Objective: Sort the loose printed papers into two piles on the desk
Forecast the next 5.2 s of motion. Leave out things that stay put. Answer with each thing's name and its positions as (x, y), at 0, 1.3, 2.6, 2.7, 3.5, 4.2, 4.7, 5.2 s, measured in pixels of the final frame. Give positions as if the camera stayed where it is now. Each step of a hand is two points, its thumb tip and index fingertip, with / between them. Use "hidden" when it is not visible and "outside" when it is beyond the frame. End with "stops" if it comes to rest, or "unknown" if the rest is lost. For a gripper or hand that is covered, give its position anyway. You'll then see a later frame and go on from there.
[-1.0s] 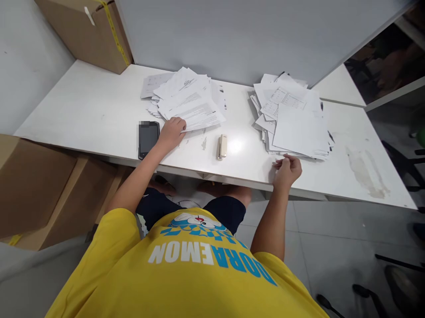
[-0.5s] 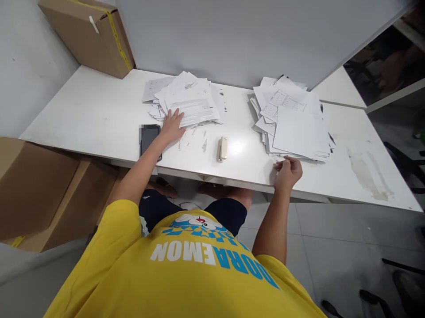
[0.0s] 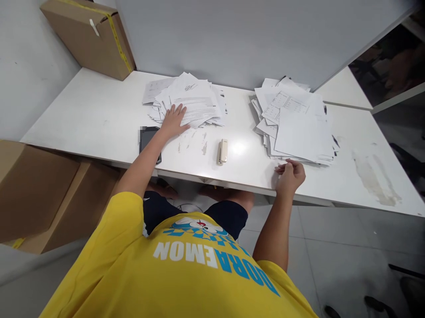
printed text sheets with bold heading: (196, 110) (199, 119) (199, 109) (200, 104) (185, 176) (186, 185) (189, 183) (221, 188)
left hand: (191, 126)/(186, 107) (184, 131)/(181, 114) (176, 125)/(179, 124) (175, 123)/(179, 121) (194, 207)/(197, 192) (172, 182)/(173, 174) (179, 184)/(178, 170) (204, 177)/(211, 164)
right hand: (287, 163)/(286, 162) (287, 162)/(284, 161) (287, 163)/(284, 161) (288, 163)/(285, 161) (199, 187)/(198, 182) (202, 190)/(202, 181) (208, 188)/(206, 186) (227, 196)/(231, 182)

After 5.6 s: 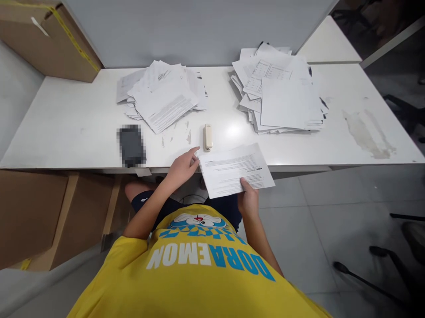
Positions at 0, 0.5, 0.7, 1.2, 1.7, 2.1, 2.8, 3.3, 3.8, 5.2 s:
printed text sheets with bold heading: (235, 170) (239, 166) (244, 168) (243, 165) (239, 166) (244, 161) (275, 96) (271, 93) stops
half-printed text sheets: (166, 105) (166, 105) (166, 105) (166, 105) (166, 105) (166, 105) (166, 105) (166, 105) (167, 105) (173, 169)
left hand: (198, 161)/(199, 148) (201, 156)/(205, 148) (204, 160)/(209, 154) (204, 162)/(206, 154) (201, 152)/(211, 144) (202, 152)/(213, 146) (200, 156)/(212, 146) (185, 140)/(185, 124) (159, 132)/(165, 122) (182, 200)/(190, 196)
right hand: (241, 178)/(251, 168) (244, 176)/(254, 165) (248, 176)/(258, 166) (246, 173)/(254, 164) (242, 173)/(251, 164) (246, 170)/(254, 161) (280, 98)/(263, 103) (254, 147)/(248, 154) (255, 142)/(251, 148) (188, 178)/(186, 175)

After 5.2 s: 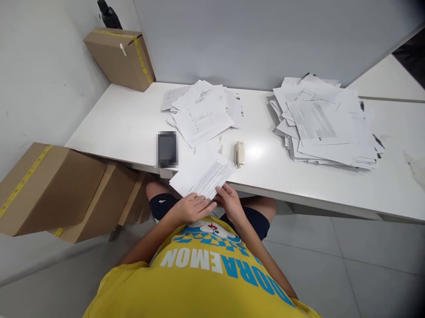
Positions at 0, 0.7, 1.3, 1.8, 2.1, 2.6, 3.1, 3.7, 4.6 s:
half-printed text sheets: (203, 175) (213, 189) (229, 194) (248, 194) (253, 195) (257, 189) (254, 191) (271, 187) (310, 170)
blank white sheet: hidden hidden hidden (222, 162) (197, 131) stops
left hand: (206, 207)/(215, 204) (186, 191)/(187, 187) (188, 185)/(189, 189) (195, 142)/(185, 156) (166, 123)/(158, 115) (229, 177)/(231, 163) (229, 177)/(232, 169) (232, 168)/(234, 154) (235, 173)/(240, 157)
right hand: (216, 186)/(213, 183) (224, 198)/(219, 194) (237, 205)/(239, 193) (254, 204)/(262, 194) (261, 203)/(262, 198) (261, 199)/(270, 193) (249, 198)/(253, 187) (258, 195)/(269, 186) (289, 180)/(301, 174)

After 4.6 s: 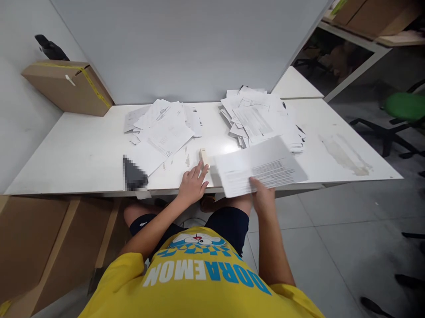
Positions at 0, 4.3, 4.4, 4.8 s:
half-printed text sheets: (260, 166) (250, 129) stops
blank white sheet: (147, 155) (153, 154) (152, 152) (155, 148)
left hand: (206, 181)/(207, 166) (174, 154)/(170, 144) (176, 154)/(170, 143) (179, 149)/(178, 138)

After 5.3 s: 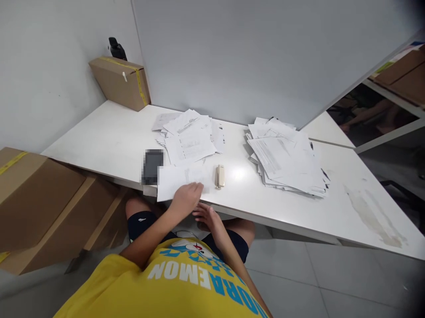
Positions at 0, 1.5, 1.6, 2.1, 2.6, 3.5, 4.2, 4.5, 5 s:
blank white sheet: (181, 180) (174, 187) (175, 188) hidden hidden hidden hidden hidden hidden
printed sheets with round stamp: (191, 145) (188, 213) (185, 213) (182, 206) (184, 205) (190, 208) (199, 212) (197, 217) (229, 212)
left hand: (198, 193)/(201, 187) (161, 203)/(159, 199) (161, 205)/(160, 200) (153, 209)/(159, 203) (161, 208)/(161, 203) (166, 209)/(166, 203) (181, 212)/(171, 194) (173, 212)/(175, 195) unknown
right hand: (210, 205)/(196, 204) (207, 216)/(207, 208) (202, 216)/(203, 211) (200, 212)/(199, 210) (201, 210)/(199, 209) (208, 216)/(207, 209) (224, 211)/(219, 212) (227, 216)/(229, 224) (248, 213)/(247, 208)

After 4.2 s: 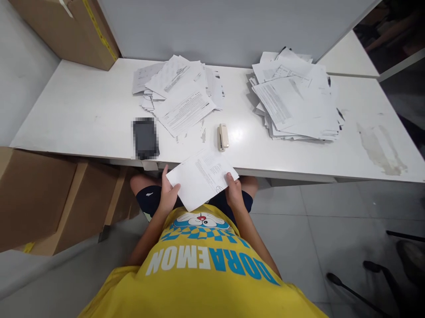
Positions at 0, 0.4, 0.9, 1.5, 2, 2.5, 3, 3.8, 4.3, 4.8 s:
printed sheets with round stamp: (202, 178) (201, 183) (232, 173) (252, 164) (253, 165) (253, 163) (256, 164) (257, 163) (286, 154) hidden
right hand: (228, 173)/(222, 174) (231, 177)/(233, 184) (252, 170)/(250, 165) (271, 160)/(269, 156) (272, 160)/(271, 156) (272, 160)/(271, 156) (274, 163)/(274, 158) (276, 161)/(276, 157) (284, 161)/(284, 152) unknown

